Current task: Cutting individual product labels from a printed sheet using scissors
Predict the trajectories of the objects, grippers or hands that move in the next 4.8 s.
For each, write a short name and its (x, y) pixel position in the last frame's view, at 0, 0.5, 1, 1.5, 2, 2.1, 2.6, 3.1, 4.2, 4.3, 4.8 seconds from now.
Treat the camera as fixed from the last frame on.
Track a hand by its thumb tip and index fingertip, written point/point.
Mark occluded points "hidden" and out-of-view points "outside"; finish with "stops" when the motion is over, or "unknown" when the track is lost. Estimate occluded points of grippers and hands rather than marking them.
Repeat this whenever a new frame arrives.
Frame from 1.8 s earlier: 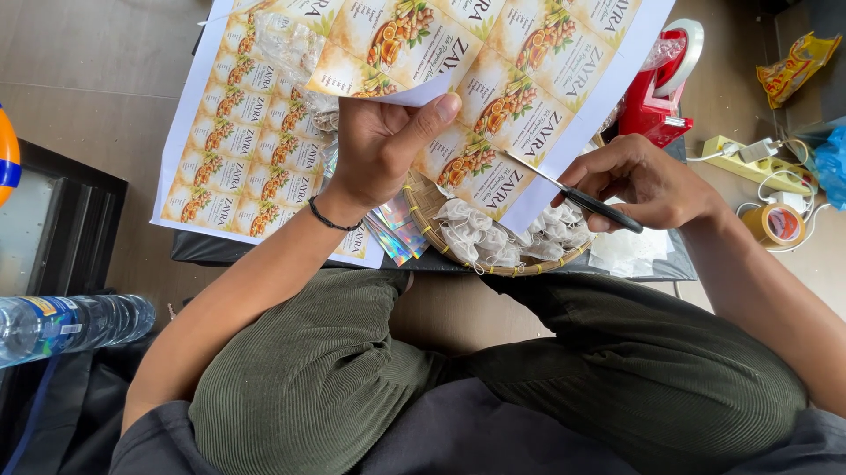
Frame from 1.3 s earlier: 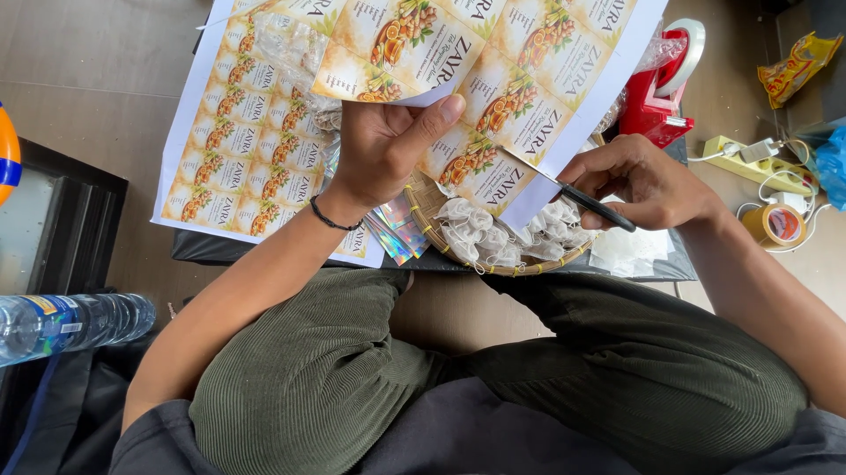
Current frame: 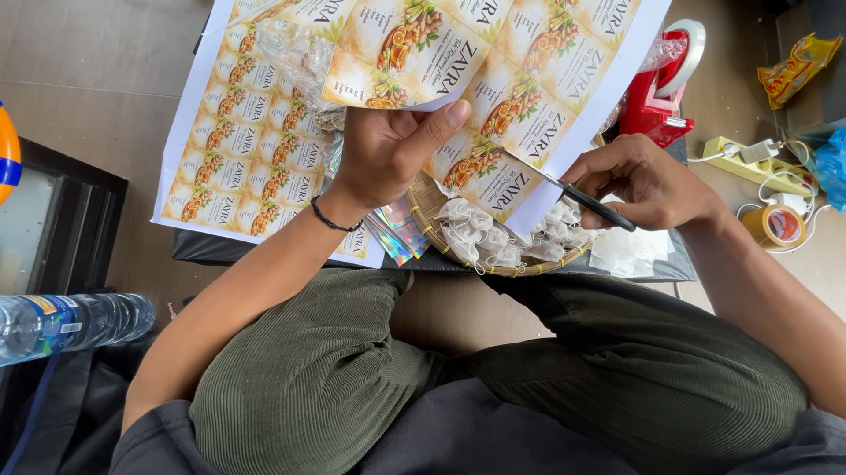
left hand: (462, 111)/(463, 100) (462, 112)/(466, 112) (464, 118)/(411, 168) (464, 118)/(432, 164) (465, 115)/(446, 141) (466, 116)/(464, 121) (472, 124)/(473, 90) (473, 125)/(475, 97) (469, 139)/(464, 86) (466, 129)/(446, 57) (455, 108)/(441, 44)

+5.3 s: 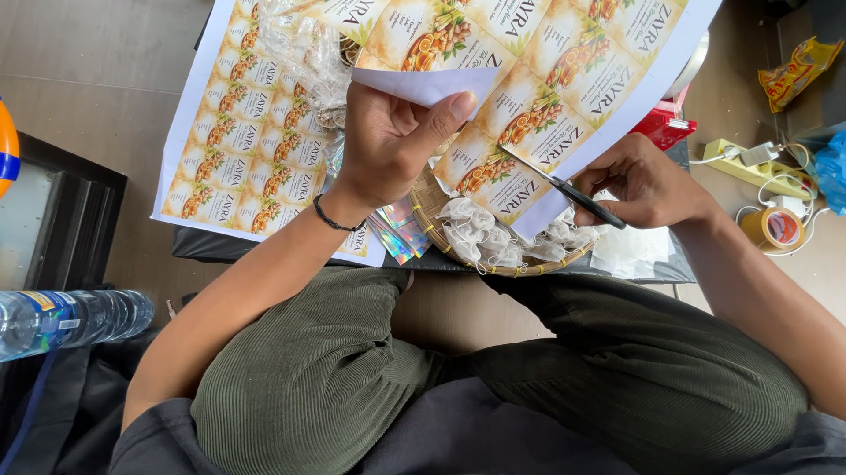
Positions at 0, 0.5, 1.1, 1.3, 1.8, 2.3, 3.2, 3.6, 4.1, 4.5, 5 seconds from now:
left hand: (470, 102)/(438, 135) (470, 102)/(432, 129) (470, 102)/(435, 132) (470, 101)/(433, 131) (478, 108)/(439, 143) (476, 106)/(437, 135) (479, 110)/(433, 147) (478, 109)/(434, 143) (475, 107)/(448, 113) (476, 106)/(442, 129) (477, 106)/(438, 134)
right hand: (574, 222)/(582, 220) (573, 222)/(578, 217) (575, 222)/(575, 220) (573, 223)/(577, 219) (571, 222)/(583, 218) (568, 222)/(570, 219) (569, 223)/(566, 203) (567, 219)/(569, 218) (563, 215)/(554, 216) (561, 204)/(565, 209) (565, 206)/(548, 191)

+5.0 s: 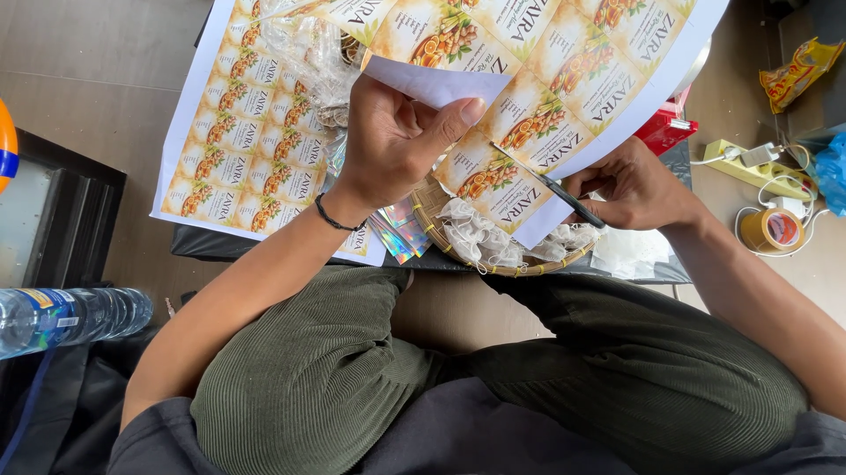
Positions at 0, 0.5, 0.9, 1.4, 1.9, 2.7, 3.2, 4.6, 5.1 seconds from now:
left hand: (480, 106)/(440, 133) (481, 109)/(442, 136) (482, 114)/(448, 142) (480, 109)/(438, 142) (482, 111)/(440, 143) (481, 110)/(448, 136) (481, 110)/(454, 140) (477, 101)/(466, 110) (475, 103)/(474, 98)
right hand: (566, 207)/(549, 192) (564, 217)/(552, 195) (562, 211)/(551, 190) (567, 209)/(551, 185) (566, 208)/(553, 187) (555, 212)/(539, 190) (559, 211)/(544, 185) (559, 206)/(545, 158) (557, 205)/(536, 147)

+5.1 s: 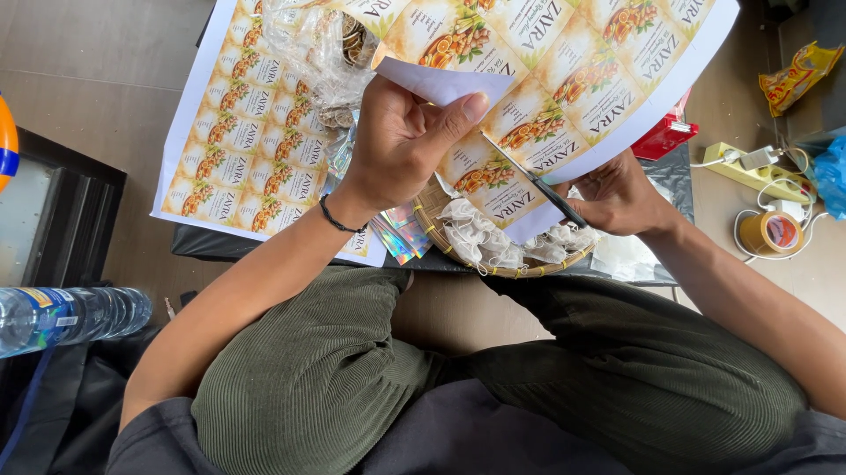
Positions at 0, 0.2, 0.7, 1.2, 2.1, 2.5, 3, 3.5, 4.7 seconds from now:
black-handled scissors: (533, 177) (531, 179) (531, 180) (530, 180) (526, 173) (527, 172) (524, 170) (524, 170) (552, 155)
printed label sheet with cut edges: (534, 69) (534, 69) (536, 71) (538, 73) (534, 67) (533, 66) (531, 63) (534, 63) (277, 35)
single ZAYRA label with white margin: hidden hidden hidden hidden hidden hidden (480, 189) (397, 231) (397, 231)
left hand: (480, 104)/(478, 99) (484, 104)/(485, 87) (485, 105)/(488, 67) (486, 106)/(487, 78) (486, 103)/(486, 90) (483, 100)/(485, 77) (479, 97)/(472, 84) (478, 117)/(464, 71) (97, 12)/outside
right hand: (559, 207)/(539, 148) (555, 210)/(535, 156) (548, 216)/(545, 207) (548, 212)/(538, 195) (549, 204)/(541, 177) (549, 205)/(534, 157) (543, 211)/(532, 177) (551, 207)/(535, 154) (566, 196)/(553, 168)

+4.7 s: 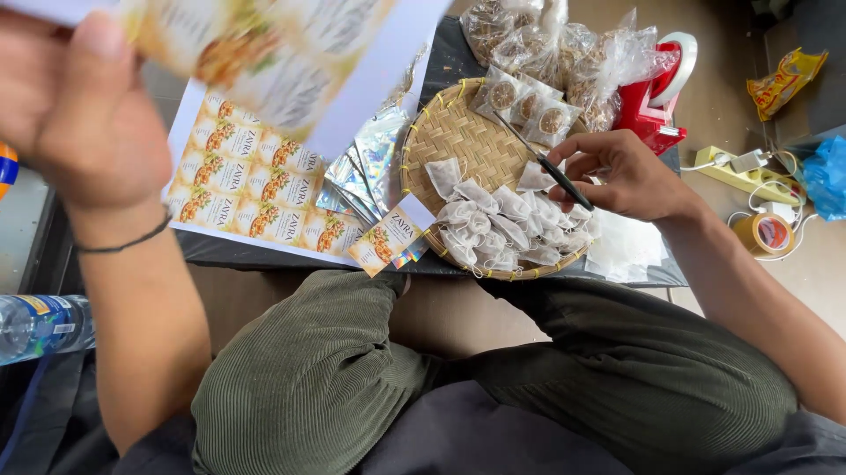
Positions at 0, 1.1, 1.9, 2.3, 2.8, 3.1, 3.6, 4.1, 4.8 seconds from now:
black-handled scissors: (541, 158) (530, 169) (525, 175) (526, 169) (529, 170) (535, 162) (597, 93) (569, 116) (558, 125)
printed label sheet with cut edges: (271, 46) (202, 127) (259, 142) (257, 136) stops
single ZAYRA label with white margin: (391, 235) (391, 235) (391, 235) (391, 235) (406, 228) (418, 214) (544, 99) (508, 167) (512, 169)
left hand: (98, 26)/outside (213, 166)/(138, 138) (264, 177)/(221, 150) (276, 191)/(189, 138) (414, 239)/(383, 208) (407, 230)/(392, 209) (522, 114)/(509, 106) (522, 177)/(524, 153) (515, 172)/(516, 167)
right hand: (554, 198)/(542, 171) (552, 203)/(535, 182) (540, 213)/(527, 190) (547, 199)/(530, 180) (541, 208)/(533, 188) (542, 199)/(538, 179) (580, 130)/(584, 111) (549, 152)/(559, 121) (556, 159)/(559, 122)

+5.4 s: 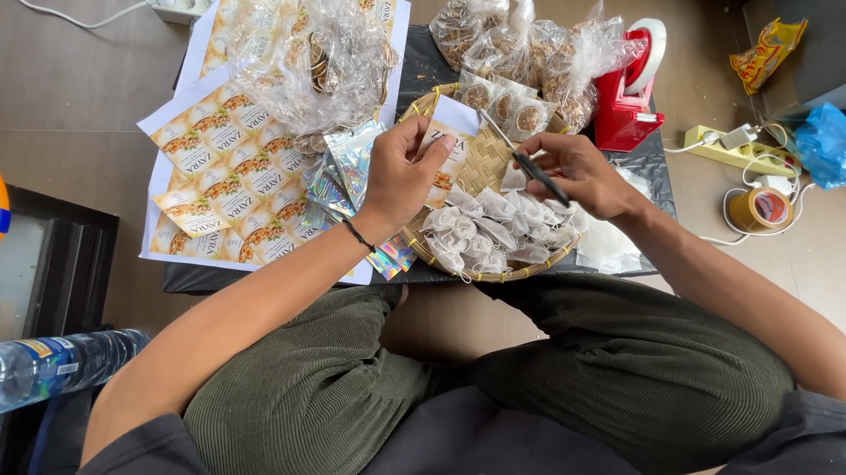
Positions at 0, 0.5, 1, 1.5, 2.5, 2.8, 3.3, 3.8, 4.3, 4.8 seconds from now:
black-handled scissors: (518, 154) (533, 155) (528, 168) (526, 170) stops
single ZAYRA label with white margin: (446, 148) (448, 138) (462, 147) (465, 151) stops
left hand: (443, 141)/(442, 150) (448, 129)/(449, 139) (464, 143)/(463, 152) (457, 148)/(456, 158) stops
right hand: (524, 184)/(515, 168) (554, 189)/(528, 168) (553, 202)/(527, 182) (545, 203)/(520, 182) (540, 202)/(516, 182) stops

